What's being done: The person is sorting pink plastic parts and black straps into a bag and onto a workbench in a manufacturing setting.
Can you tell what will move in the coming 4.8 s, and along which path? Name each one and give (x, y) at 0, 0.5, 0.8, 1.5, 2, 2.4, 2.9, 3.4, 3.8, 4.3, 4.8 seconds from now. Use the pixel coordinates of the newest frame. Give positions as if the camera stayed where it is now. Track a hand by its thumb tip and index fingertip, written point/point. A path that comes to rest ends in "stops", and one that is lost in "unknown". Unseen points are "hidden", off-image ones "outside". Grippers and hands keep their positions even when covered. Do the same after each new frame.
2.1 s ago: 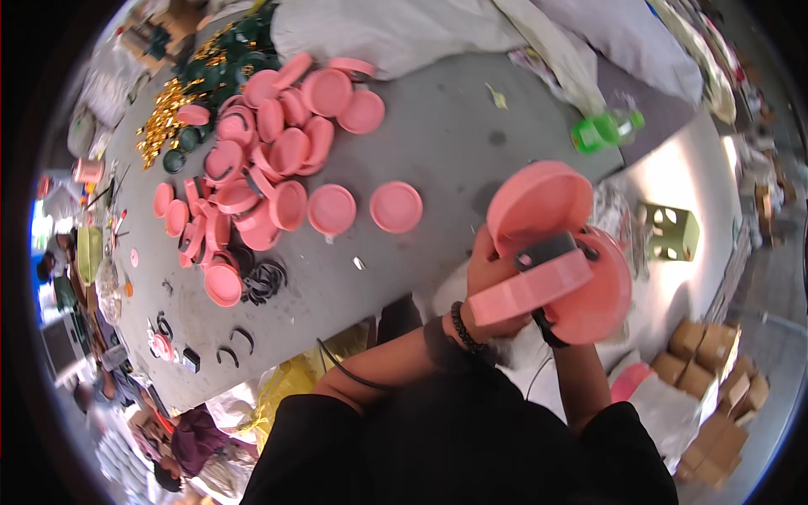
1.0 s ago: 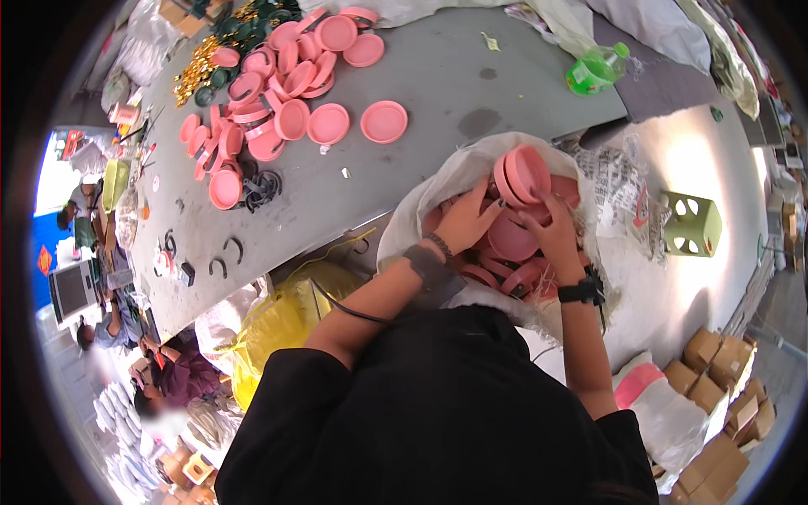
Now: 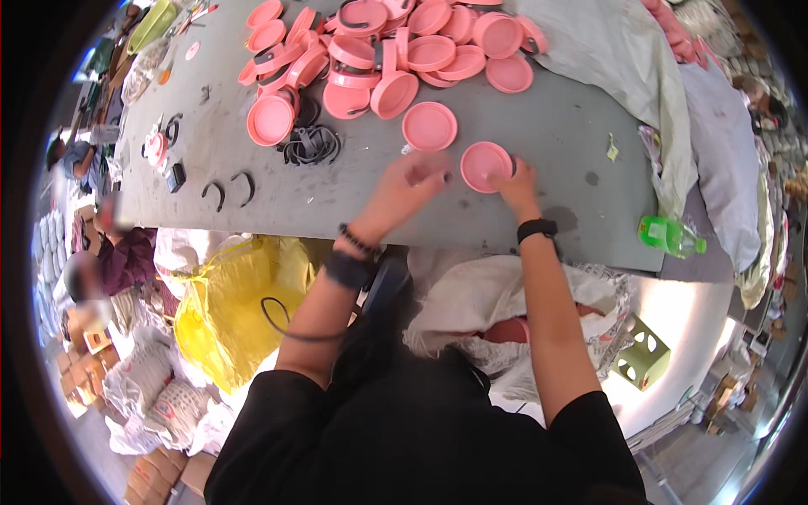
pink plastic lid: (486, 167) (530, 183) (531, 283) (560, 332) (560, 332) hidden hidden hidden hidden hidden hidden
pink plastic lid: (429, 126) (445, 146) (521, 247) hidden hidden hidden hidden hidden hidden hidden hidden
white woven sack: (508, 322) (508, 322) (508, 322) (523, 333) (521, 320) stops
left hand: (445, 183)/(448, 168) (429, 140)/(423, 127) (512, 255)/(512, 230) (488, 276)/(488, 268) (496, 231)/(501, 203) (504, 107)/(495, 69) (598, 398)/(635, 356) (576, 419)/(581, 417) (623, 389)/(618, 391) (485, 255)/(482, 255) (447, 184)/(451, 176)
right hand: (494, 171)/(515, 158) (544, 180)/(533, 173) (552, 267)/(536, 240) (578, 349)/(583, 344) (612, 265)/(618, 212) (533, 135)/(531, 135) (728, 271)/(705, 249) (556, 426)/(550, 401) (489, 383)/(497, 377) (647, 319)/(646, 304) (502, 85)/(518, 78)

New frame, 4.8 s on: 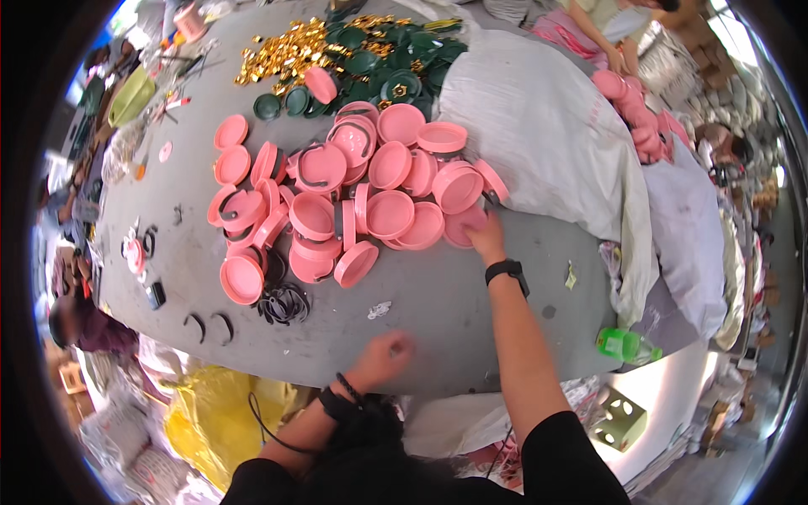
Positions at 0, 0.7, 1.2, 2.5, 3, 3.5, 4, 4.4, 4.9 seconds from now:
white woven sack: (473, 429) (473, 429) (473, 429) (473, 429) (473, 429) (473, 429) (473, 429) (492, 440) (490, 435)
bunch of pink lids with black straps: (468, 199) (483, 220) (551, 470) hidden hidden hidden hidden hidden hidden
bunch of pink lids with black straps: hidden (374, 225) (374, 225) (374, 225) (393, 214) (460, 326) (536, 467) (549, 464) (549, 464)
left hand: (414, 351)/(418, 342) (469, 229)/(464, 206) (528, 435)/(544, 424) (348, 353)/(340, 324) (393, 226)/(382, 190) (440, 323)/(434, 277) (506, 453)/(515, 434) (499, 424)/(516, 398) (512, 412)/(542, 387)
right hand: (468, 227)/(485, 215) (501, 230)/(506, 223) (567, 486)/(576, 451) (483, 342)/(490, 310) (424, 227)/(431, 215) (497, 364)/(505, 324) (533, 481)/(536, 469) (532, 480)/(540, 474) (540, 470)/(544, 467)

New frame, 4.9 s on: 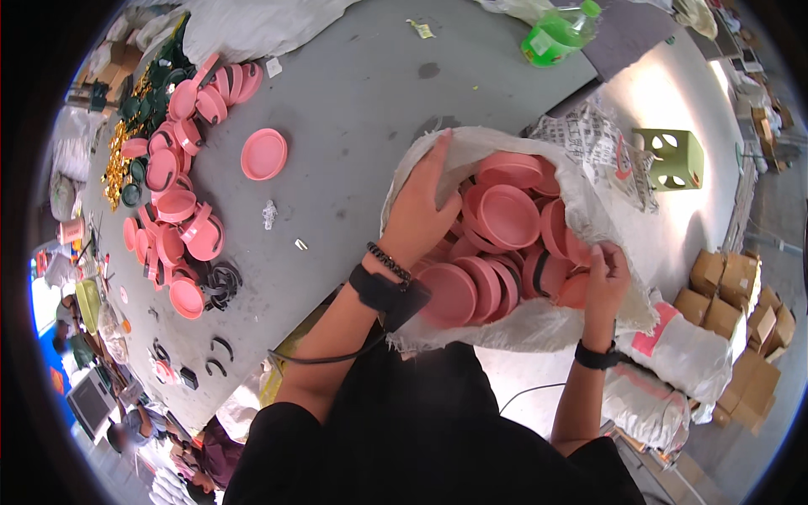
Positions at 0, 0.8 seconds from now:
white woven sack: (505, 246) (529, 279)
left hand: (454, 194)/(446, 133) (350, 244)/(342, 214)
right hand: (591, 250)/(597, 243) (562, 163)/(562, 151)

